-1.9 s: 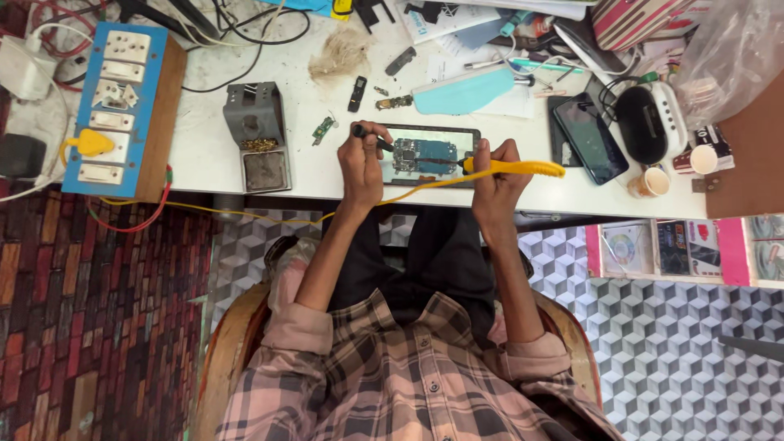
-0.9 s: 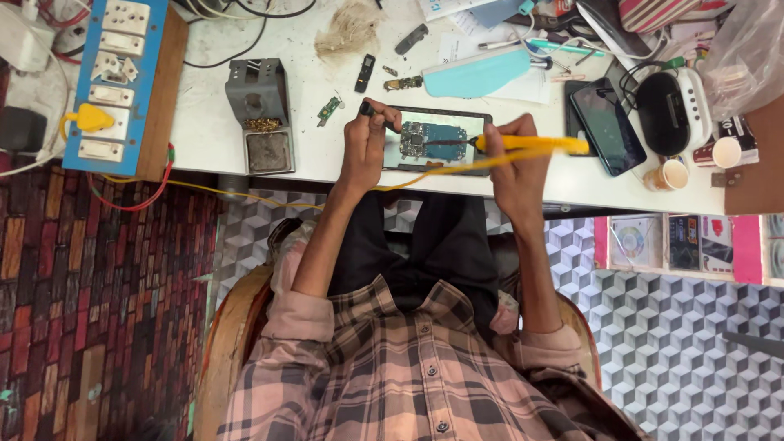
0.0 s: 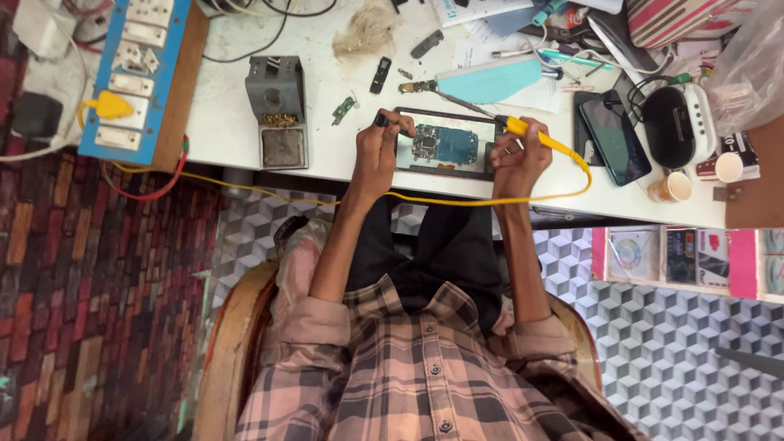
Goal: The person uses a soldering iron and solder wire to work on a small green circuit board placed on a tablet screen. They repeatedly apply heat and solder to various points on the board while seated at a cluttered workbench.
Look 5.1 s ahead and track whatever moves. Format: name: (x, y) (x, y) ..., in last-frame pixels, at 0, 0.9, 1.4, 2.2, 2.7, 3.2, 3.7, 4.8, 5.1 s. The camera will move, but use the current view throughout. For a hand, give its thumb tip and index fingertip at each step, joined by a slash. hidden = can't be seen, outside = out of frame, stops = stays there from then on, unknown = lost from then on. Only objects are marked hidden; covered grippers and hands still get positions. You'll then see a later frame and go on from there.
yellow soldering iron: (514, 125) (521, 149) (523, 155) (518, 154) (518, 153) (514, 154) (519, 146) (516, 135) (516, 129)
black and green screwdriver: (388, 124) (385, 121) (389, 122) (388, 120) (389, 120) (389, 122) (388, 121) (387, 114) (398, 98)
left hand: (395, 121)/(404, 128) (392, 120)/(404, 127) (392, 116)/(403, 125) (393, 117)/(404, 126) (393, 115)/(405, 123) (402, 120)/(404, 125) (401, 120)/(403, 125) (400, 115)/(402, 119) (411, 91)/(417, 89)
right hand: (538, 126)/(521, 125) (551, 143)/(539, 150) (551, 145)/(540, 159) (546, 143)/(534, 157) (545, 144)/(532, 157) (538, 144)/(530, 156) (547, 148)/(533, 147) (518, 144)/(523, 136) (516, 140)/(521, 134)

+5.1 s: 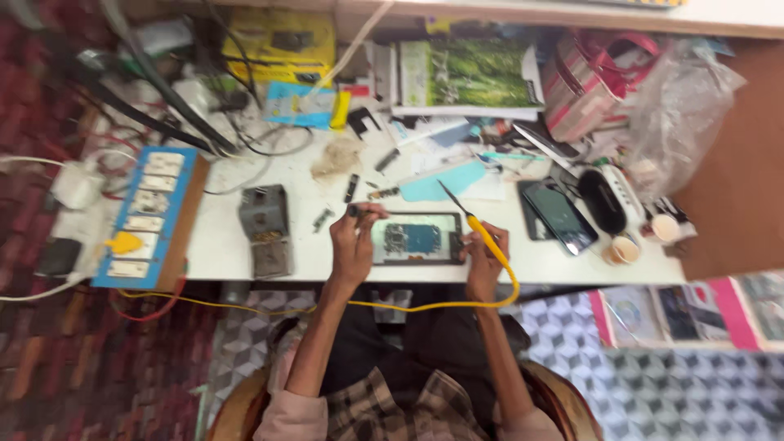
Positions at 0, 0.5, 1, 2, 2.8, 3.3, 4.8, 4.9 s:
yellow soldering iron: (474, 223) (482, 227) (477, 232) (473, 242) (468, 244) (454, 236) (475, 241) (476, 240)
black and green screwdriver: (361, 213) (307, 210) (244, 207) (353, 228) (351, 231) (351, 235) (357, 233) (359, 235)
left hand: (371, 207)/(376, 205) (244, 127)/(256, 131) (211, 205)/(238, 205) (357, 223)/(365, 221) (358, 229)/(366, 230) (357, 233)/(366, 235) (362, 232)/(373, 234) (364, 232)/(374, 235)
right hand: (475, 232)/(480, 227) (489, 238)/(488, 230) (500, 229)/(482, 229) (497, 233)/(482, 240) (489, 236)/(476, 243) (470, 223)/(464, 234) (500, 232)/(484, 240) (497, 230)/(481, 239)

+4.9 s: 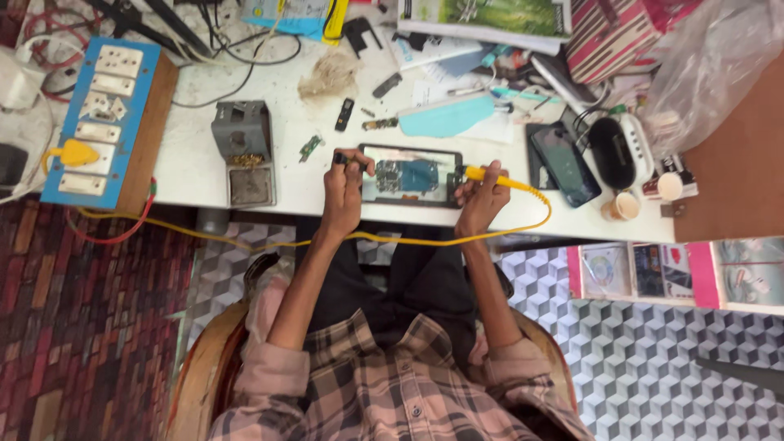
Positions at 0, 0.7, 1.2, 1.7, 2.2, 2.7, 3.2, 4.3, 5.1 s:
yellow soldering iron: (475, 174) (469, 177) (446, 144) (442, 147) (465, 167) (473, 173) stops
right hand: (499, 164)/(480, 174) (494, 166)/(478, 175) (451, 123)/(460, 143) (434, 130)/(443, 149) (489, 157)/(480, 172) stops

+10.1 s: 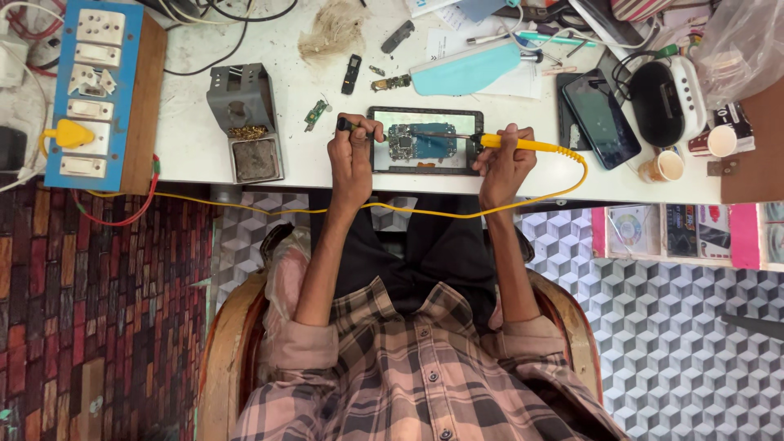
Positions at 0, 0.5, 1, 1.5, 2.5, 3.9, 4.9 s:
right hand: (515, 124)/(502, 138) (516, 129)/(502, 141) (532, 132)/(511, 139) (524, 133)/(510, 131) (519, 130)/(504, 139) (513, 133)/(504, 149) (521, 127)/(507, 138)

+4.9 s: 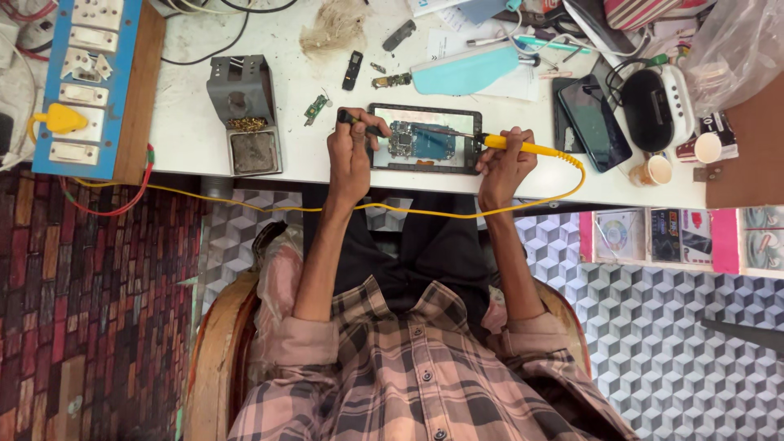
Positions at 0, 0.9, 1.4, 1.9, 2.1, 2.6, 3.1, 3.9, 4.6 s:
black and green screwdriver: (356, 121) (362, 127) (361, 126) (358, 125) (360, 125) (368, 127) (350, 141) (318, 164) (318, 164)
left hand: (362, 119)/(375, 126) (362, 120)/(373, 127) (364, 120)/(373, 127) (362, 118)/(375, 126) (364, 123)/(375, 127) (360, 125)/(368, 130) (352, 155)/(384, 143) (314, 348)/(320, 338) (317, 363)/(323, 351)

